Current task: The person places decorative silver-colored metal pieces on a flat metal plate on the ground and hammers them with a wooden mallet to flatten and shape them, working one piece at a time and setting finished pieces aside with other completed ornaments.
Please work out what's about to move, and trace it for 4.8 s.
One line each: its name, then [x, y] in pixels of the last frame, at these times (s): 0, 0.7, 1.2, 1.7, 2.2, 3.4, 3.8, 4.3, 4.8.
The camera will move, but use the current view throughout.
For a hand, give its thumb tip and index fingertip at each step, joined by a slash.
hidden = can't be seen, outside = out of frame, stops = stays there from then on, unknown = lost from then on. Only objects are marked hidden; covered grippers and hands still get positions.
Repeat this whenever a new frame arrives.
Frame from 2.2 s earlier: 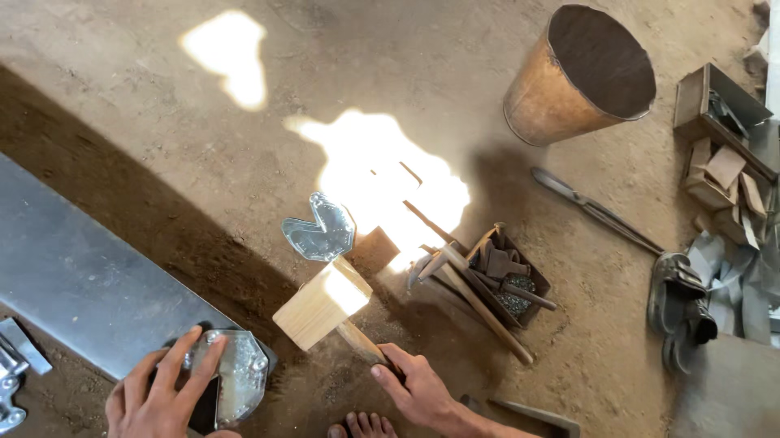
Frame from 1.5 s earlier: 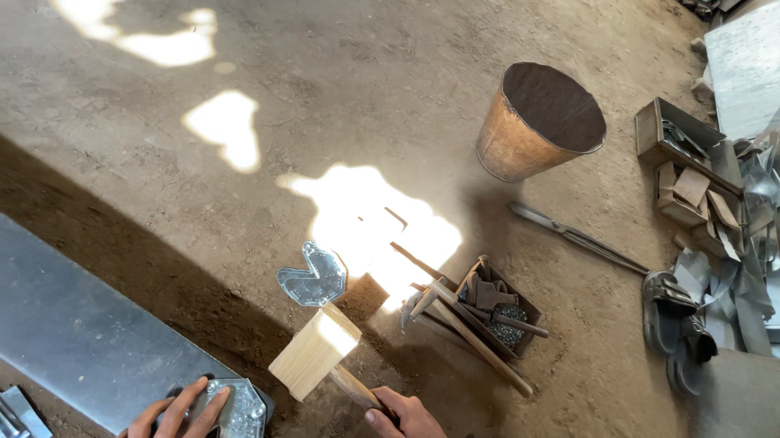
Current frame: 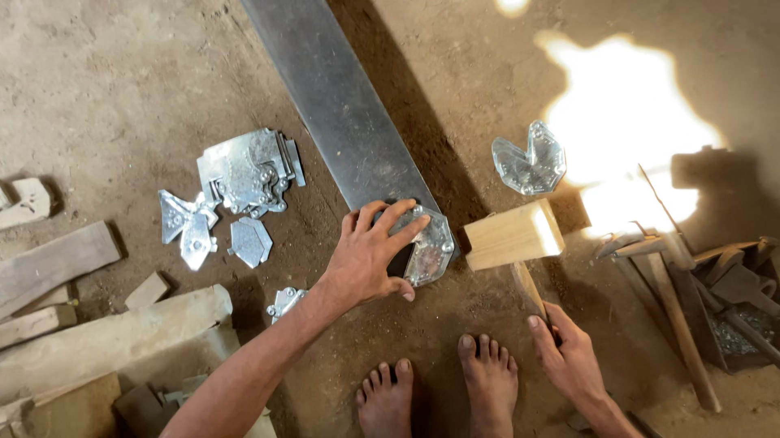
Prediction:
wooden mallet: [514, 241] [543, 189] [516, 181] [484, 182] [510, 231] [497, 228] [518, 229] [557, 208] [585, 210]
notched silver metal piece: [425, 241] [433, 241] [432, 240] [432, 242] [430, 251] [427, 236] [431, 235] [431, 228] [431, 225]
left hand: [411, 303]/[423, 220] [432, 296]/[421, 220] [429, 299]/[420, 221] [432, 300]/[420, 220] [411, 274]/[449, 215] [419, 257]/[417, 200] [415, 254]/[420, 210] [422, 246]/[427, 203] [422, 245]/[428, 202]
right hand: [533, 321]/[530, 309] [548, 270]/[550, 243] [540, 274]/[540, 266] [524, 267]/[530, 244] [543, 312]/[539, 302] [536, 310]/[535, 297] [540, 312]/[537, 295] [567, 303]/[561, 279] [572, 290]/[568, 278]

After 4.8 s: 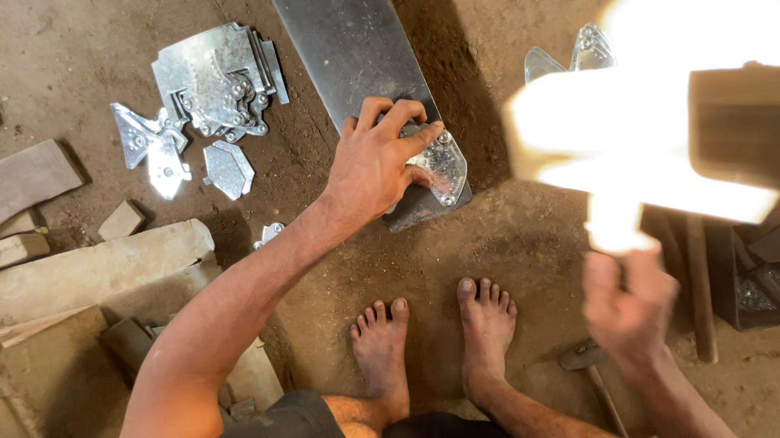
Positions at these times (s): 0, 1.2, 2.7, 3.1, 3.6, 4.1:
wooden mallet: [628, 146] [587, 99] [470, 209] [506, 276] [456, 280] [456, 280]
notched silver metal piece: [439, 161] [421, 154] [397, 163] [310, 261] [297, 265] [283, 269]
notched silver metal piece: [570, 57] [570, 57] [570, 57] [570, 57] [551, 95] [555, 84]
left hand: [427, 184]/[437, 131] [427, 174]/[416, 123] [385, 152]/[384, 135] [317, 275]/[310, 262] [402, 262]/[394, 258] [342, 277]/[344, 265]
right hand: [599, 245]/[595, 230] [589, 223]/[580, 226] [515, 287]/[527, 261] [525, 329]/[536, 305] [563, 138]/[577, 94] [592, 119]/[593, 109]

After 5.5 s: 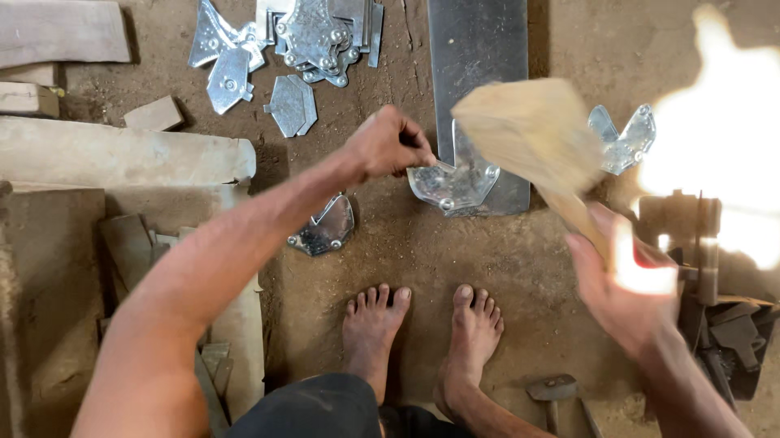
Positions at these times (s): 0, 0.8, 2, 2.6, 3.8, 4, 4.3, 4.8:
wooden mallet: [534, 140] [543, 146] [670, 163] [614, 164] [514, 171] [528, 143] [520, 157] [490, 150]
notched silver metal piece: [456, 180] [464, 173] [472, 214] [450, 200] [462, 206] stops
left hand: [428, 162]/[427, 162] [434, 149]/[444, 153] [513, 177]/[534, 174] [428, 187]/[429, 164] [439, 184]/[439, 160] stops
right hand: [576, 240]/[588, 216] [575, 259]/[588, 237] [634, 285]/[613, 273] [595, 269]/[579, 257] [540, 244]/[556, 229] [545, 246]/[559, 219] [539, 248]/[555, 231] [540, 258]/[553, 241]

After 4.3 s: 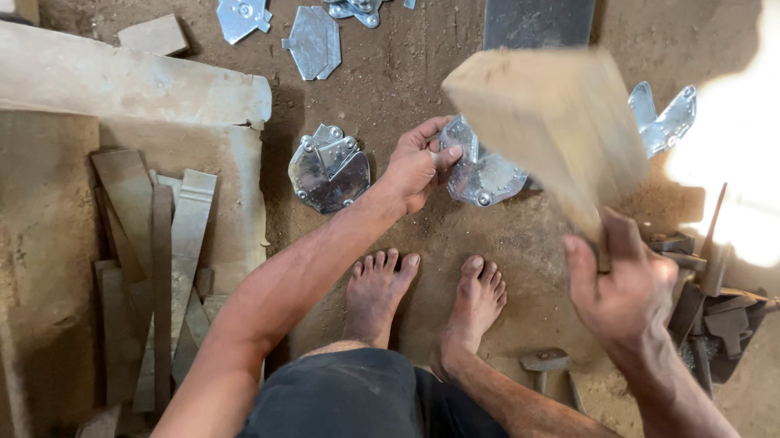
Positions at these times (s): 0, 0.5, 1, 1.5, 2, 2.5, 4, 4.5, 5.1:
wooden mallet: [551, 128] [518, 117] [501, 116] [506, 102] [667, 153] [638, 152] [690, 140] [643, 171] [668, 168]
notched silver metal piece: [481, 174] [480, 174] [479, 176] [478, 169] [526, 153] [539, 145] stops
left hand: [460, 150]/[462, 122] [460, 150]/[462, 123] [461, 148]/[462, 126] [455, 148]/[457, 127] [508, 164]/[520, 95] [503, 186]/[536, 133] [511, 202]/[540, 137] [507, 205]/[553, 126] [499, 193]/[556, 125]
right hand: [566, 226]/[583, 210] [560, 237]/[575, 220] [558, 231]/[573, 216] [566, 202]/[579, 203] [625, 259]/[606, 258] [607, 263]/[596, 250] [643, 244]/[638, 233] [611, 269]/[598, 267] [640, 275]/[626, 277]

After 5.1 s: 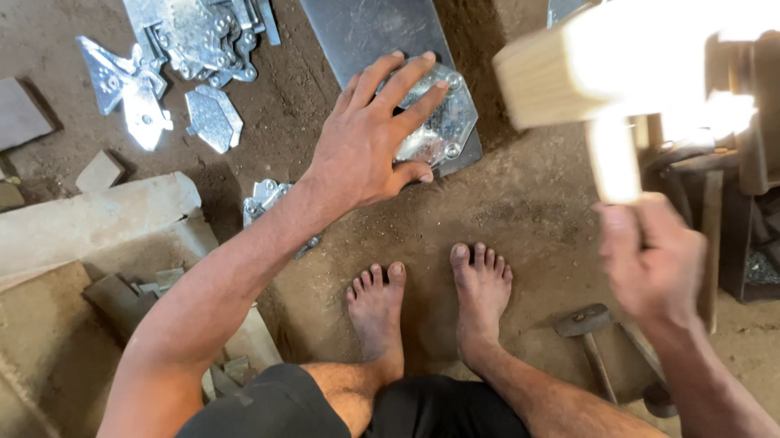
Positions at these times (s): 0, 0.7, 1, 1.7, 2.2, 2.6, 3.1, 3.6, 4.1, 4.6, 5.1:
wooden mallet: [600, 73] [571, 86] [569, 69] [581, 91] [648, 81] [656, 92] [563, 107] [559, 60] [625, 55] [385, 61] [498, 270]
notched silver metal piece: [442, 118] [443, 132] [446, 131] [447, 134] [443, 110] [443, 111] [434, 107] [433, 100] [411, 101] [412, 113] [394, 117]
left hand: [423, 179]/[438, 90] [424, 201]/[426, 107] [432, 201]/[427, 109] [443, 171]/[461, 93] [435, 149]/[439, 72] [435, 148]/[439, 71] [443, 145]/[434, 64] [445, 133]/[420, 60] [418, 119]/[363, 47] [410, 119]/[408, 111] [372, 120]/[368, 117]
right hand: [611, 210]/[601, 214] [583, 214]/[572, 220] [587, 200]/[580, 208] [590, 217]/[579, 225] [637, 214]/[617, 220] [616, 215]/[608, 221] [574, 220]/[571, 234] [596, 193]/[586, 213] [627, 205]/[620, 200] [517, 172]/[534, 132] [552, 280]/[569, 256]

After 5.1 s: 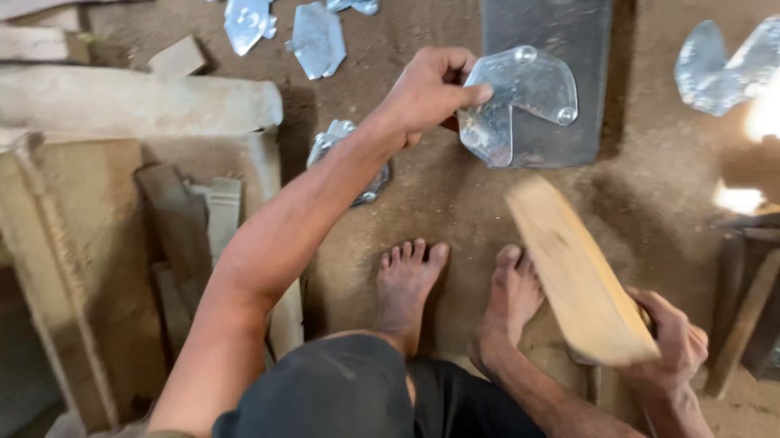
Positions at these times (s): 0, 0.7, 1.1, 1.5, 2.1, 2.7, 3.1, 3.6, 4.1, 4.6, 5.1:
wooden mallet: [583, 277] [552, 258] [552, 258] [552, 258] [538, 252] outside [742, 97] [652, 76] [581, 117] outside [680, 69]
notched silver metal piece: [514, 97] [356, 192] stops
notched silver metal piece: [726, 75] [726, 75] [755, 62] [630, 232] [514, 105] [514, 97] [510, 102] [504, 99] [492, 91] [445, 123] [484, 149]
left hand: [483, 96]/[475, 92] [344, 238]/[340, 233] [375, 247]/[377, 230] [526, 222]/[540, 186] [476, 99]/[474, 93] [484, 113]/[476, 118] [493, 94]/[482, 77] [471, 112]/[483, 105] [469, 118]/[473, 102] [565, 129]/[581, 116] [476, 134]/[477, 93]
right hand: [602, 306]/[630, 287] [686, 122]/[753, 69] [702, 98]/[726, 79] [642, 245]/[631, 234] [590, 325]/[603, 314] [681, 147]/[693, 108] [713, 216]/[742, 188] [670, 222]/[684, 206] [633, 232]/[659, 199] [729, 259]/[723, 236] [661, 221]/[681, 184]

